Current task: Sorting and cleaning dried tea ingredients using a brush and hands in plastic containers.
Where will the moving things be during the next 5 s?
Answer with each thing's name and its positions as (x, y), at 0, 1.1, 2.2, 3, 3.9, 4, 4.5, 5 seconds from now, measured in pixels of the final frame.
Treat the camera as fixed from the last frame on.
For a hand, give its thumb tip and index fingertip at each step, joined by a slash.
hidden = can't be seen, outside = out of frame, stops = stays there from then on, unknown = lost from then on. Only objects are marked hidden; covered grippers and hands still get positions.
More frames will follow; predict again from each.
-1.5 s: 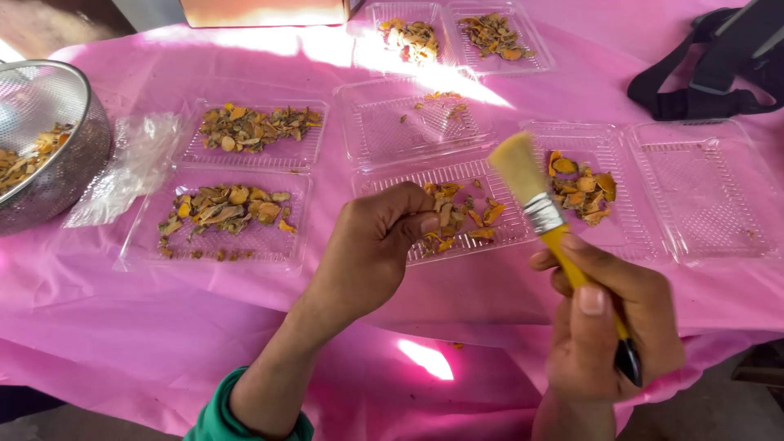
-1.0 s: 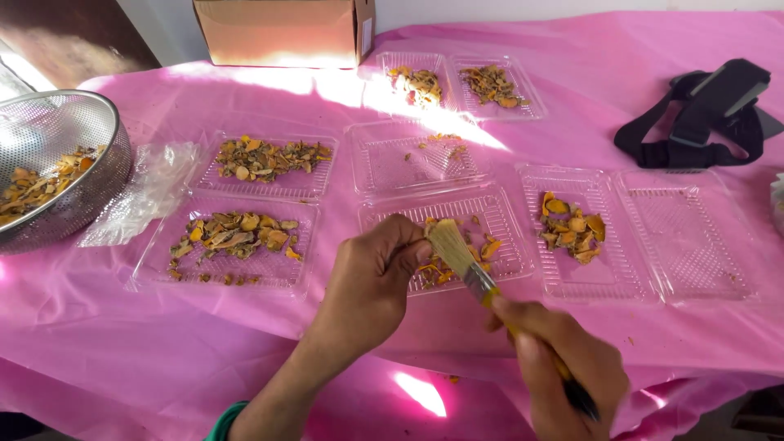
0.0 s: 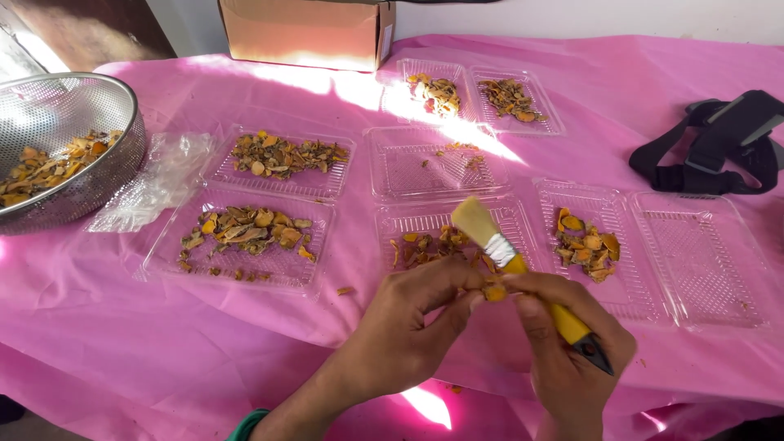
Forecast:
yellow-handled paintbrush: (522, 272) (537, 349) (543, 236) (452, 217) (433, 229) (464, 265) (488, 296) (468, 246)
left hand: (479, 295)/(493, 301) (420, 284)/(426, 294) (399, 268)/(405, 260) (399, 261)/(403, 270) (400, 270)/(401, 270) (393, 265)/(393, 273) (394, 262)/(396, 267) (392, 269)/(391, 285)
right hand: (525, 295)/(517, 283) (569, 350)/(524, 361) (542, 259)/(518, 260) (435, 255)/(420, 241) (422, 254)/(417, 236) (459, 273)/(455, 239) (495, 307)/(490, 280) (451, 272)/(442, 251)

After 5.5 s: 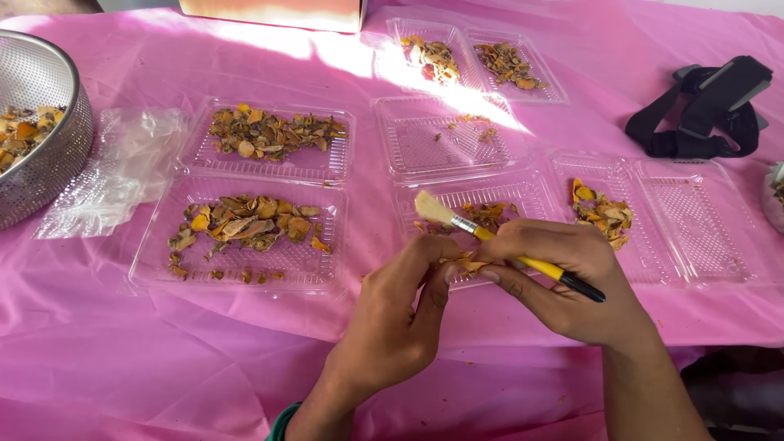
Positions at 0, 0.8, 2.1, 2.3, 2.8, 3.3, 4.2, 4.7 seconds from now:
yellow-handled paintbrush: (499, 243) (528, 236) (583, 270) (556, 305) (555, 249) (668, 208) (517, 209) (537, 304)
dried orange-brown tea slice: (468, 265) (458, 251) (457, 247) (469, 258) (504, 286) hidden hidden hidden
left hand: (450, 272)/(463, 260) (442, 271)/(435, 277) (440, 274)/(436, 277) (443, 276)/(440, 277) (471, 303)/(484, 297) (443, 258)/(445, 243) (462, 272)/(469, 265) (434, 255)/(427, 270)
right hand: (484, 268)/(480, 260) (534, 249)/(512, 232) (608, 299)/(604, 271) (595, 320)/(577, 285) (528, 289)/(522, 281) (609, 240)/(604, 221) (481, 260)/(475, 257) (591, 340)/(539, 308)

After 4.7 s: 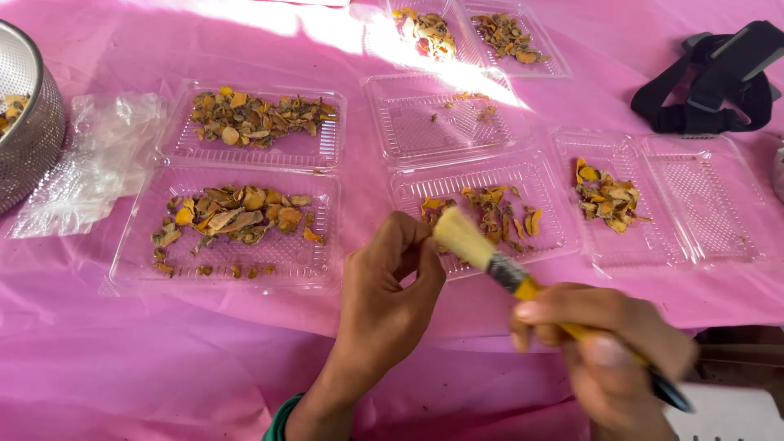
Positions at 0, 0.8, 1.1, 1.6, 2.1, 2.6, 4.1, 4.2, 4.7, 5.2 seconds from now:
yellow-handled paintbrush: (541, 298) (564, 254) (518, 229) (524, 227) (599, 299) (533, 263) (571, 165) (564, 181) (518, 209) (571, 329)
dried orange-brown tea slice: (460, 241) (443, 236) (463, 265) (468, 260) (461, 241) (500, 276) hidden hidden hidden hidden
dried orange-brown tea slice: hidden hidden hidden hidden hidden hidden (509, 203) (501, 209) (454, 241) (445, 245)
left hand: (431, 245)/(423, 262) (424, 253)/(419, 267) (443, 266)/(434, 288) (448, 270)/(452, 277) (437, 257)/(434, 275) (475, 286)/(486, 288) (444, 254)/(449, 241) (450, 253)/(455, 247) (449, 263)/(448, 269) (434, 256)/(428, 275)
right hand: (601, 338)/(543, 300) (567, 280)/(538, 265) (475, 264)/(475, 249) (514, 263)/(490, 239) (641, 346)/(594, 298) (506, 295)/(514, 262) (514, 204)/(512, 202) (502, 216)/(501, 216) (472, 251)/(464, 241) (712, 394)/(589, 307)

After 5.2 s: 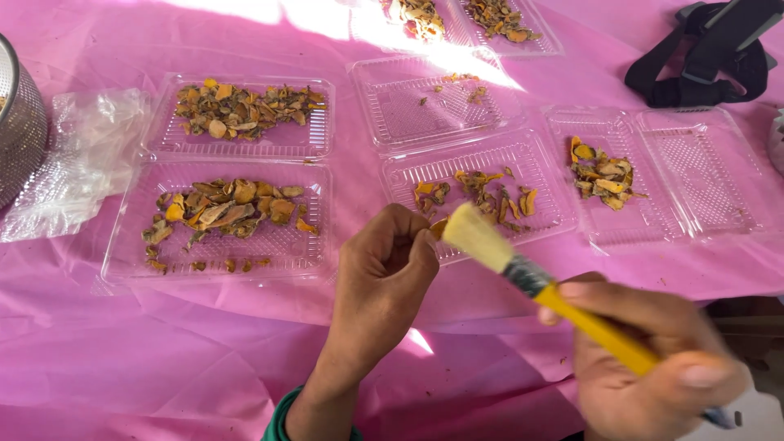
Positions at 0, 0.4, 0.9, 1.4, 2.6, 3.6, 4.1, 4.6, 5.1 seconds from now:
yellow-handled paintbrush: (566, 305) (532, 302) (581, 227) (649, 167) (440, 145) (449, 146) (507, 128) (555, 134) (528, 151)
left hand: (427, 239)/(422, 259) (433, 240)/(425, 259) (441, 252)/(433, 267) (450, 241)/(446, 234) (411, 236)/(423, 211) stops
right hand: (707, 361)/(584, 283) (641, 343)/(554, 288) (609, 264)/(568, 235) (608, 196)/(613, 187) (430, 197)/(425, 202) (445, 223)/(441, 218) (489, 183)/(454, 172) (523, 217)/(497, 205) (497, 223)/(482, 211)

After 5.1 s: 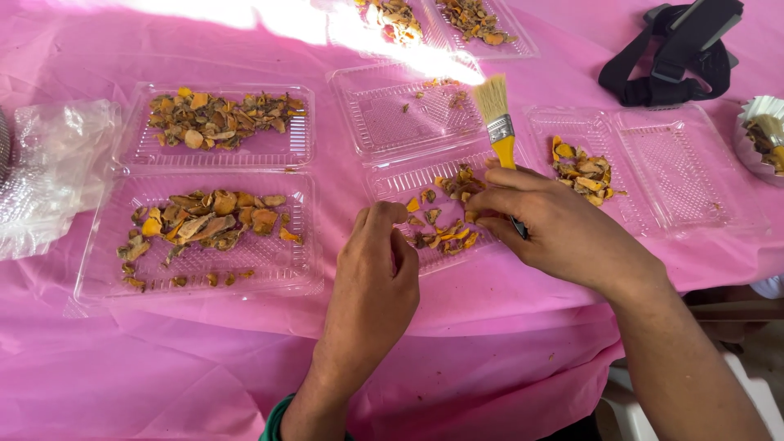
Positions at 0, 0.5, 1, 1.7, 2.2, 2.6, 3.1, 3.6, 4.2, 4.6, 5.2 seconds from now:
yellow-handled paintbrush: (506, 154) (494, 170) (531, 198) (543, 277) (484, 243) (517, 263) (549, 334) (563, 232) (586, 154) (507, 142) (494, 171)
small dried brown tea piece: hidden (446, 233) (421, 232) (422, 241) (449, 282) (446, 267) hidden hidden hidden hidden hidden
left hand: (396, 239)/(409, 220) (441, 252)/(448, 235) (415, 248)/(408, 260) (411, 254)/(411, 264) (443, 285)/(438, 303) (437, 280)/(432, 298) (425, 264)/(428, 280) (471, 281)/(475, 289) (429, 247)/(431, 237) (424, 248)/(427, 243) (424, 242)/(431, 235)
right hand: (479, 225)/(464, 214) (451, 233)/(450, 230) (531, 231)/(495, 185) (598, 333)/(539, 311) (460, 287)/(464, 273) (540, 291)/(518, 255) (631, 379)/(565, 321) (538, 259)/(549, 242) (565, 185)/(541, 174) (473, 192)/(464, 184) (452, 218)/(449, 217)

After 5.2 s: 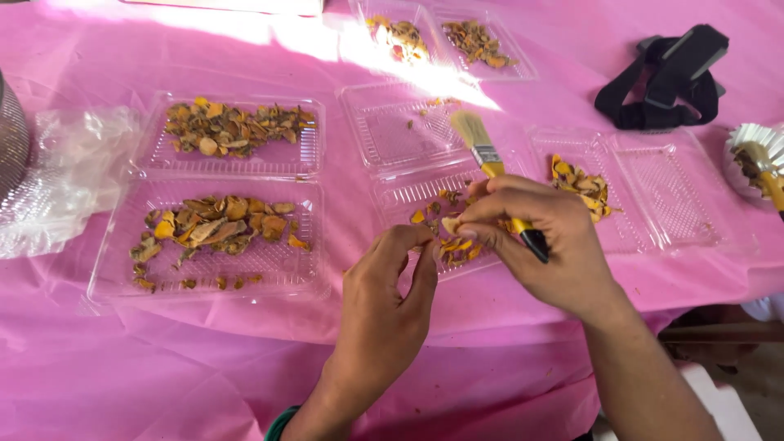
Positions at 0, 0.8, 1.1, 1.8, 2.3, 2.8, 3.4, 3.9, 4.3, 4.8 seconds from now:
yellow-handled paintbrush: (500, 184) (520, 214) (501, 297) (482, 235) (470, 231) (475, 232) (552, 326) (494, 248) (518, 250) (639, 170)
round tan dried tea slice: (451, 224) (413, 232) (408, 232) (426, 252) (432, 262) (441, 262) (420, 244) (469, 288) hidden hidden
left hand: (432, 250)/(438, 243) (408, 248)/(399, 260) (411, 248)/(406, 260) (422, 261)/(411, 280) (421, 257)/(417, 272) (435, 274)/(436, 276) (413, 259)/(410, 268) (458, 302)/(454, 302) (464, 297)/(463, 297) (419, 253)/(412, 228)
right hand: (460, 227)/(456, 226) (553, 263)/(496, 203) (588, 338)/(497, 304) (465, 272)/(457, 248) (442, 272)/(444, 254) (445, 260)/(447, 248) (603, 361)/(542, 322) (493, 281)/(477, 250) (503, 281)/(508, 268) (623, 174)/(603, 170)

